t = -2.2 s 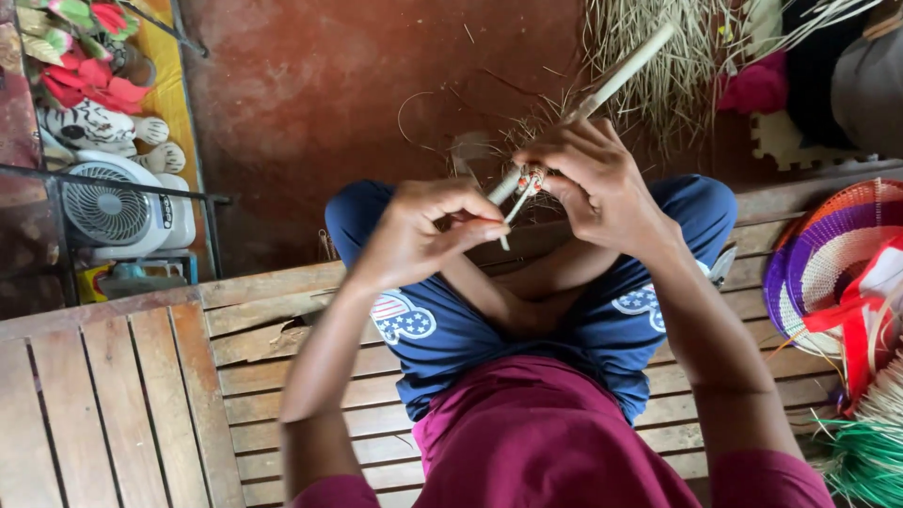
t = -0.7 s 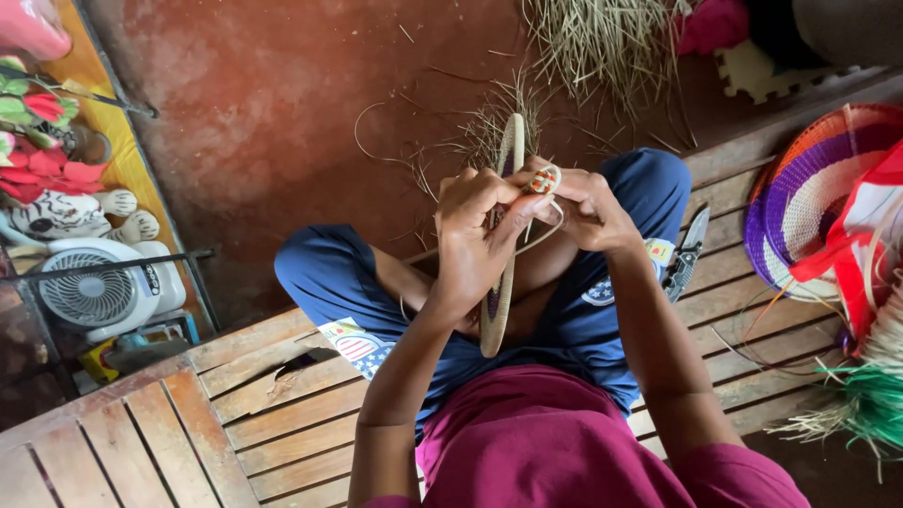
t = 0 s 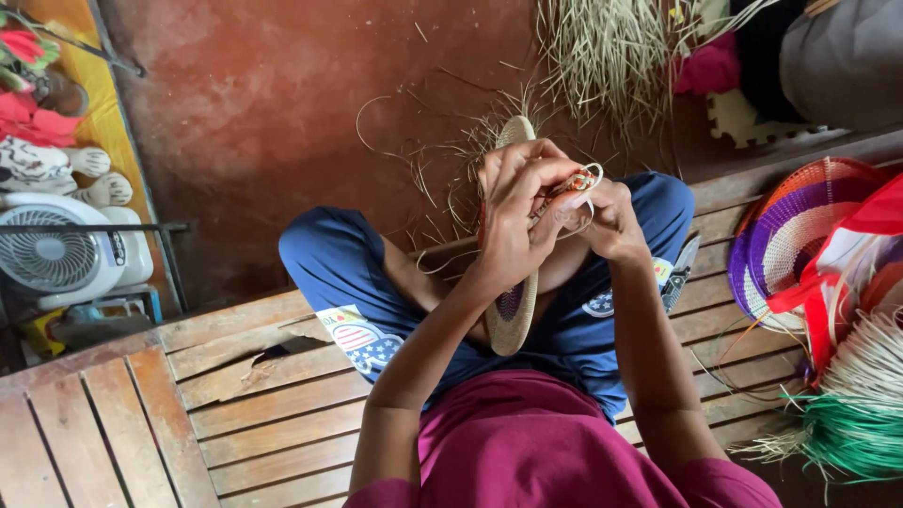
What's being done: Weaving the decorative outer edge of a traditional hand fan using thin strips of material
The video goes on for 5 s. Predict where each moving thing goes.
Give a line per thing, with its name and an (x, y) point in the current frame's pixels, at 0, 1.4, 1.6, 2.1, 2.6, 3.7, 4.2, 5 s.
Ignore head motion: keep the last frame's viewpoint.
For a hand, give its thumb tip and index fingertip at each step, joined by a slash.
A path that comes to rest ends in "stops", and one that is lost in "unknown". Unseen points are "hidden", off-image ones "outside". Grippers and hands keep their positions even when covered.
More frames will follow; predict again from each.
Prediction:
round woven hand fan: (514, 247) (503, 231) (492, 232) (483, 233) (479, 228) (421, 243) (396, 264) (377, 280)
folding knife with dark handle: (680, 271) (680, 271) (680, 271) (680, 271) (677, 283) (715, 245) (523, 257) (475, 298)
thin pale straw strip: (588, 209) (498, 174) (492, 165) (559, 153) (490, 108) (396, 134) (360, 236) (382, 266)
left hand: (582, 192)/(581, 165) (490, 170)/(495, 145) (464, 169)/(470, 146) (434, 165)/(424, 142) (410, 145)/(407, 116) (318, 167)/(317, 160) (281, 233)/(285, 235) (306, 257)/(320, 250)
right hand: (553, 217)/(550, 212) (505, 185)/(502, 177) (520, 172)/(517, 162) (729, 143)/(724, 140) (664, 292)/(688, 290) (695, 265)/(701, 242) (523, 258)/(511, 242) (474, 301)/(473, 304)

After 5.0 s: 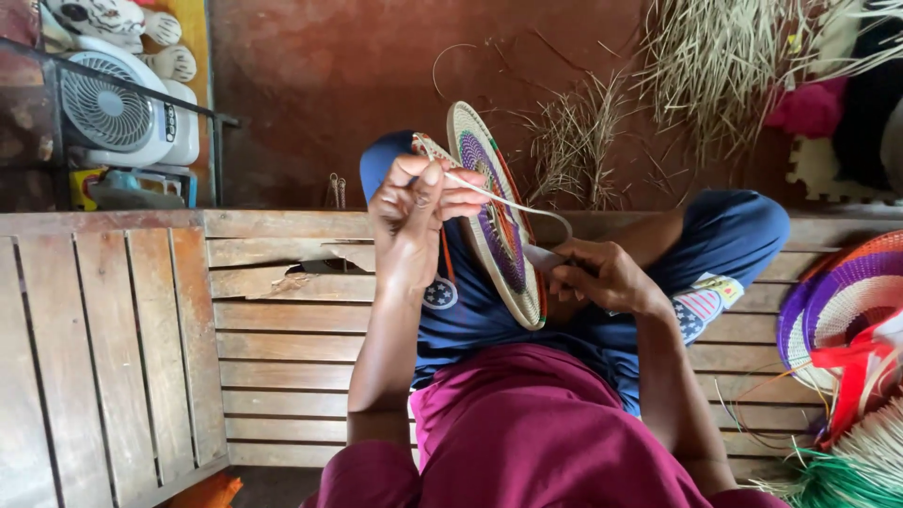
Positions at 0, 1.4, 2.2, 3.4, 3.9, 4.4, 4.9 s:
round woven hand fan: (495, 214) (481, 224) (492, 229) (557, 215) (587, 209) (585, 215) (632, 223)
folding knife with dark handle: (559, 265) (577, 203) (526, 247) outside (759, 279) (739, 321) (739, 321)
thin pale straw strip: (505, 202) (472, 241) (511, 247) (511, 276) (520, 249) (521, 244) (566, 261)
left hand: (434, 170)/(444, 168) (425, 214)/(442, 205) (453, 226)/(469, 215) (464, 260)/(453, 249) (487, 250)/(465, 240) (508, 243)/(491, 232) (574, 273)/(563, 268)
right hand: (554, 268)/(551, 271) (578, 198)/(567, 203) (518, 246)/(521, 264) outside (768, 270)/(760, 272) (807, 293)/(799, 291) (803, 312)/(807, 309)

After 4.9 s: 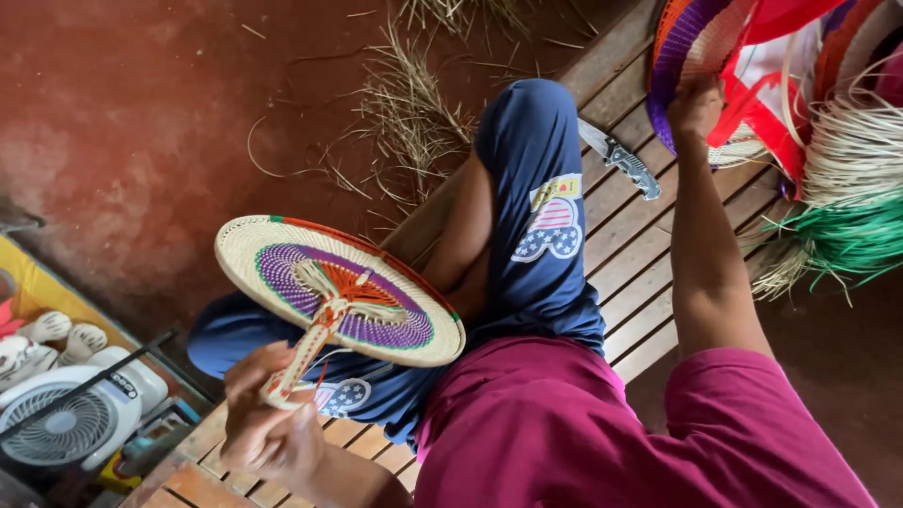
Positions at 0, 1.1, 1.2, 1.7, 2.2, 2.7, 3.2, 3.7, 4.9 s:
round woven hand fan: (340, 291) (346, 467) (348, 463) (341, 438) (344, 430) (357, 428) (362, 431) (341, 456) (320, 456)
thin pale straw strip: (286, 399) (156, 387) (174, 370) (179, 357) (189, 339) (184, 327) (200, 316) (169, 370) (110, 353)
left hand: (297, 407)/(297, 400) (188, 394)/(187, 384) (200, 382)/(196, 375) (199, 370)/(203, 364) (203, 354)/(212, 347) (205, 345)/(211, 338) (220, 334)/(221, 329) (188, 385)/(192, 378) (165, 373)/(158, 375)
right hand: (693, 93)/(694, 86) (213, 381)/(189, 386) (212, 395)/(182, 401) (211, 393)/(168, 401) (225, 372)/(168, 389) (268, 337)/(189, 358) (265, 343)/(185, 369) (234, 390)/(208, 403) (207, 382)/(173, 393)

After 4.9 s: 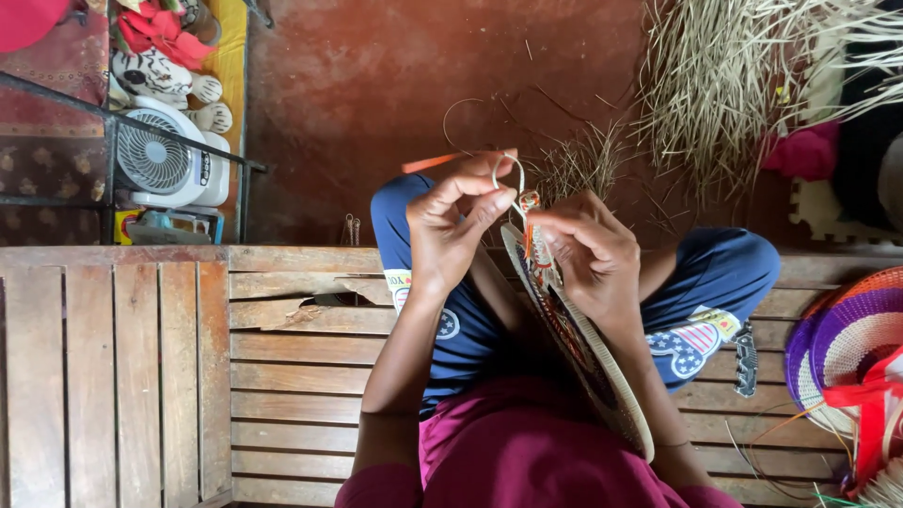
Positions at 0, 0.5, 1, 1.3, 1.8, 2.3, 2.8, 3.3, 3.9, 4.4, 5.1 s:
round woven hand fan: (578, 339) (579, 337) (578, 338) (578, 340) (581, 340) (590, 339) (597, 337) (601, 342) (598, 332) stops
thin pale straw strip: (508, 157) (519, 147) (522, 147) (523, 150) (529, 151) (545, 151) (555, 156) (550, 150) (554, 181) (527, 154) (538, 155)
left hand: (515, 198)/(509, 195) (518, 180)/(515, 175) (524, 179)/(520, 175) (526, 185)/(522, 180) (536, 191)/(534, 182) (552, 197)/(550, 188) (563, 203)/(558, 192) (562, 207)/(564, 187) (548, 197)/(553, 183) (543, 194)/(543, 182) (550, 197)/(552, 182)
right hand: (542, 227)/(527, 214) (565, 210)/(548, 206) (561, 218)/(546, 210) (559, 226)/(546, 211) (570, 229)/(555, 209) (583, 231)/(580, 216) (617, 218)/(614, 198) (571, 214)/(575, 213) (573, 277)/(573, 274) (603, 218)/(577, 204) (576, 221)/(565, 203)

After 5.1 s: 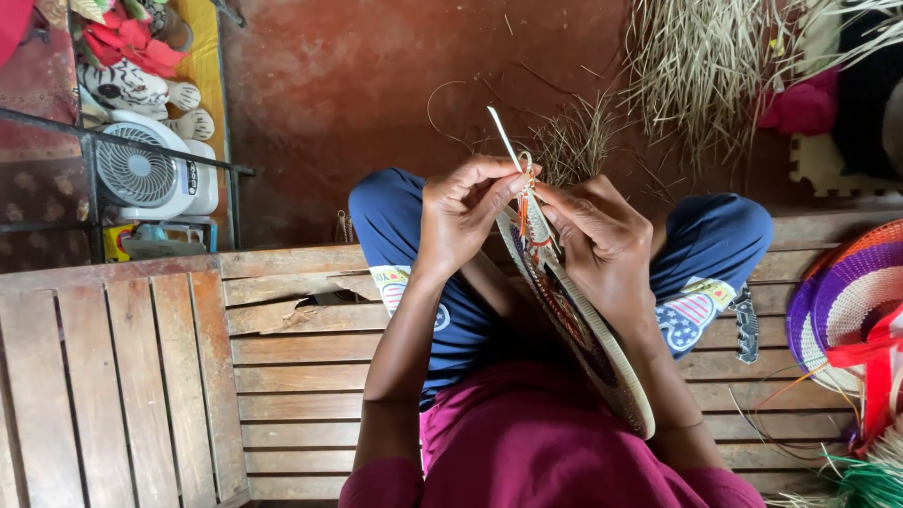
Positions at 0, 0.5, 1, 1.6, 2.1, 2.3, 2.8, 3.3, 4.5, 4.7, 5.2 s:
thin pale straw strip: (505, 138) (518, 143) (492, 149) (495, 165) (496, 164) (489, 172) (490, 173) (491, 177) (510, 171) (511, 170) (526, 168)
left hand: (521, 181)/(522, 166) (525, 184)/(526, 168) (508, 190)/(509, 178) (497, 202)/(501, 210) (508, 211)/(500, 201) (497, 185)/(491, 177) (497, 184)/(490, 179) (499, 189)/(492, 182) (518, 192)/(513, 189) (518, 191)/(512, 187) (531, 194)/(521, 172)
right hand: (548, 205)/(534, 187) (565, 209)/(533, 193) (533, 202)/(529, 201) (525, 199)/(519, 197) (523, 198)/(519, 194) (527, 194)/(520, 193) (533, 193)/(518, 197) (529, 206)/(523, 202) (528, 200)/(529, 187) (519, 193)/(525, 186) (537, 225)/(540, 227)

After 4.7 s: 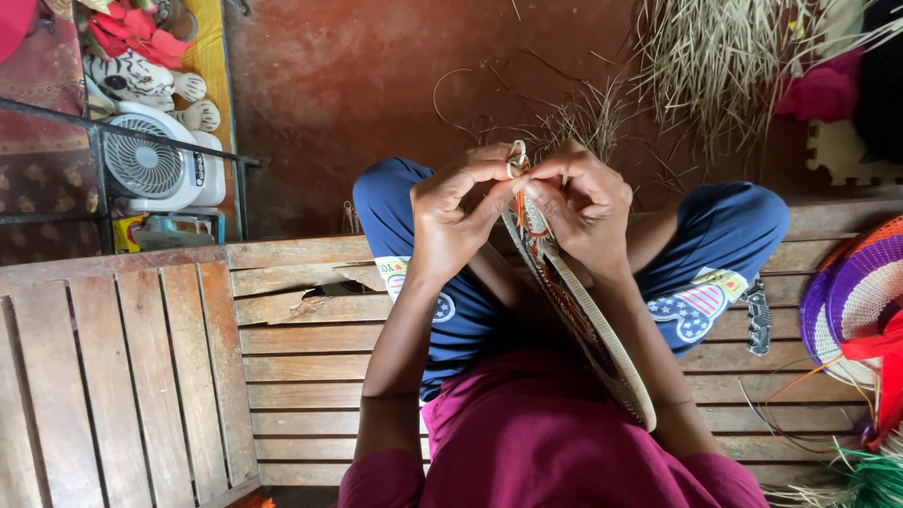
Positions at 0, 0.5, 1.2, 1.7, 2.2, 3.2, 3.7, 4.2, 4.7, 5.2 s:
round woven hand fan: (580, 310) (594, 314) (582, 307) (580, 308) (582, 310) (568, 309) (568, 309) (567, 312) (560, 312) (560, 313)
thin pale straw strip: (515, 157) (531, 154) (515, 134) (519, 135) (525, 136) (491, 155) (487, 153) (487, 157) (479, 173) (481, 171)
left hand: (522, 178)/(516, 174) (536, 181)/(525, 158) (523, 172)/(520, 147) (526, 173)/(525, 150) (528, 177)/(526, 151) (475, 159)/(484, 151) (531, 255)/(527, 267) (513, 219)/(510, 210) (488, 182)/(478, 179) (491, 181)/(483, 180)
right hand: (523, 180)/(529, 173) (542, 213)/(545, 215) (580, 191)/(556, 156) (560, 200)/(543, 181) (572, 203)/(543, 178) (529, 189)/(515, 188) (524, 186)/(513, 187) (520, 189)/(510, 192) (520, 186)/(503, 191) (522, 193)/(510, 198)

